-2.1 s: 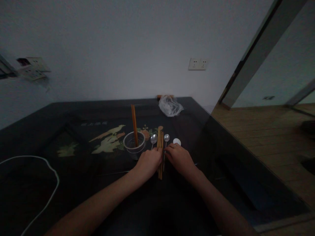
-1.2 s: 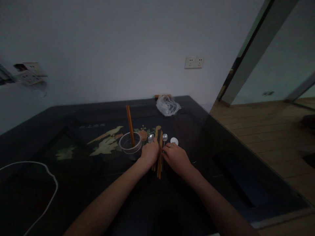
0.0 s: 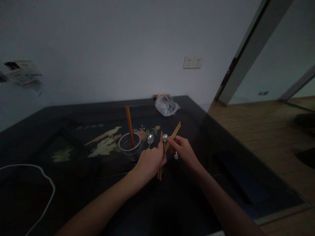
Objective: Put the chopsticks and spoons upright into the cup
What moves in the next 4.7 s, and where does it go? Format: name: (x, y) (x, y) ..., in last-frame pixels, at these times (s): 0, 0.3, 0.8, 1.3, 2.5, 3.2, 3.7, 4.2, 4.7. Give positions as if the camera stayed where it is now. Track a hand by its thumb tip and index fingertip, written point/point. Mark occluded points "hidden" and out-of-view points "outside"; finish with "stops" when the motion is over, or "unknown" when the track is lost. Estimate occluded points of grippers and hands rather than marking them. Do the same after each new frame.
pair of light wooden chopsticks: (168, 144) (165, 148) (162, 150) (158, 150) (125, 128) (125, 131) stops
left hand: (164, 154)/(161, 150) (164, 157)/(163, 154) (162, 161)/(163, 161) (156, 161)/(154, 163) (126, 131)/(126, 132) (127, 131)/(126, 135) (128, 126)/(127, 128) stops
right hand: (167, 139)/(167, 143) (164, 143)/(164, 148) (158, 152)/(156, 153) (158, 151)/(155, 141) (131, 160)/(132, 137) (131, 157)/(132, 138) stops

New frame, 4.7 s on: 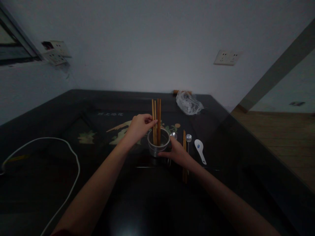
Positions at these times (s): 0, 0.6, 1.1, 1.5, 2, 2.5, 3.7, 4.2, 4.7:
left hand: (157, 121)/(156, 124) (157, 121)/(155, 123) (158, 122)/(156, 122) (156, 117)/(154, 120) (150, 113)/(149, 119) (151, 112)/(150, 118) (182, 189)/(189, 186) (179, 182)/(187, 175) (178, 183)/(187, 175)
right hand: (158, 154)/(160, 134) (158, 154)/(160, 135) (158, 154)/(160, 134) (158, 155)/(160, 133) (158, 155)/(160, 134) (164, 155)/(161, 131) (187, 140)/(188, 141) (182, 143)/(187, 142) (181, 142)/(186, 144)

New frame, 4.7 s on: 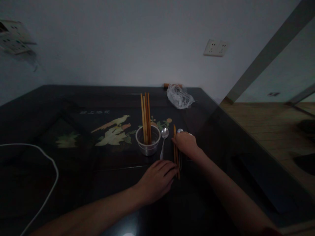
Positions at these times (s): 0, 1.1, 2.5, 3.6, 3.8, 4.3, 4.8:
pair of brown wooden chopsticks: (176, 151) (175, 147) (170, 140) (175, 142) (175, 142) (179, 130) (196, 114)
left hand: (171, 180)/(180, 171) (170, 175)/(177, 167) (172, 169)/(171, 175) (167, 171)/(171, 151) (168, 172)/(170, 149) (144, 144)/(143, 125) (147, 153)/(147, 129)
right hand: (172, 138)/(178, 139) (172, 133)/(176, 136) (166, 134)/(167, 136) (172, 148)/(171, 146) (172, 147)/(170, 145) (173, 138)/(172, 136) (190, 115)/(190, 111)

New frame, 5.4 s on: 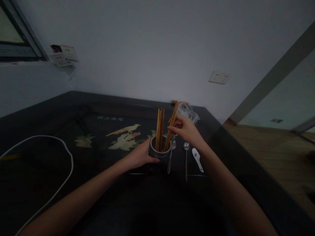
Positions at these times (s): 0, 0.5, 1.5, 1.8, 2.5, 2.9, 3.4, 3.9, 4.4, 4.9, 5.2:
pair of brown wooden chopsticks: (171, 127) (169, 129) (165, 132) stops
left hand: (160, 162)/(161, 139) (160, 161)/(160, 140) (160, 160)/(160, 139) (160, 161)/(160, 139) (160, 161)/(159, 139) (160, 161)/(160, 140) (153, 140)/(151, 130) (179, 171)/(183, 170) (191, 155)/(188, 153) (187, 157)/(183, 158) (190, 159)/(186, 161)
right hand: (167, 128)/(169, 123) (165, 131)/(166, 129) (163, 132)/(162, 129) (163, 132)/(162, 130) (171, 130)/(170, 128) (191, 151)/(190, 153) (198, 153)/(196, 156) (199, 155)/(196, 158) (198, 158)/(195, 160) (194, 161)/(192, 164) (198, 160)/(195, 163)

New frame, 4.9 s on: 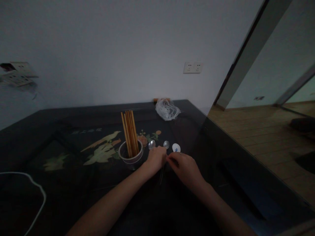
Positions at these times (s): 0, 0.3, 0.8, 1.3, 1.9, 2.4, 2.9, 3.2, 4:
long thin metal spoon: (164, 158) (166, 159) (162, 154) (118, 127) (118, 128) (119, 128) (127, 137) (128, 140) (126, 140)
left hand: (166, 155)/(163, 156) (169, 157)/(166, 159) (167, 150)/(162, 157) (120, 123)/(117, 127) (119, 125)/(114, 129) (121, 127)/(118, 131) (128, 136)/(123, 140) (128, 139)/(123, 144) (127, 135)/(124, 139)
right hand: (169, 159)/(167, 162) (171, 157)/(170, 161) (176, 149)/(178, 158) (158, 162)/(158, 166) (140, 165)/(135, 139) (135, 170)/(130, 142) (131, 169)/(130, 142) stops

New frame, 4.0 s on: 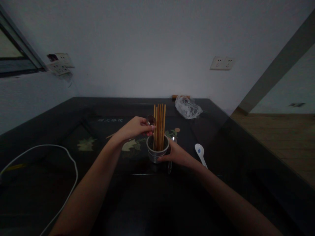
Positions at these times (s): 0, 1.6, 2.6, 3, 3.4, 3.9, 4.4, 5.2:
shorter metal spoon: (172, 151) (172, 151) (172, 151) (172, 151) (172, 151) (181, 150) (187, 124) (159, 131)
left hand: (156, 128)/(152, 131) (149, 123)/(147, 131) (158, 159)/(153, 142) stops

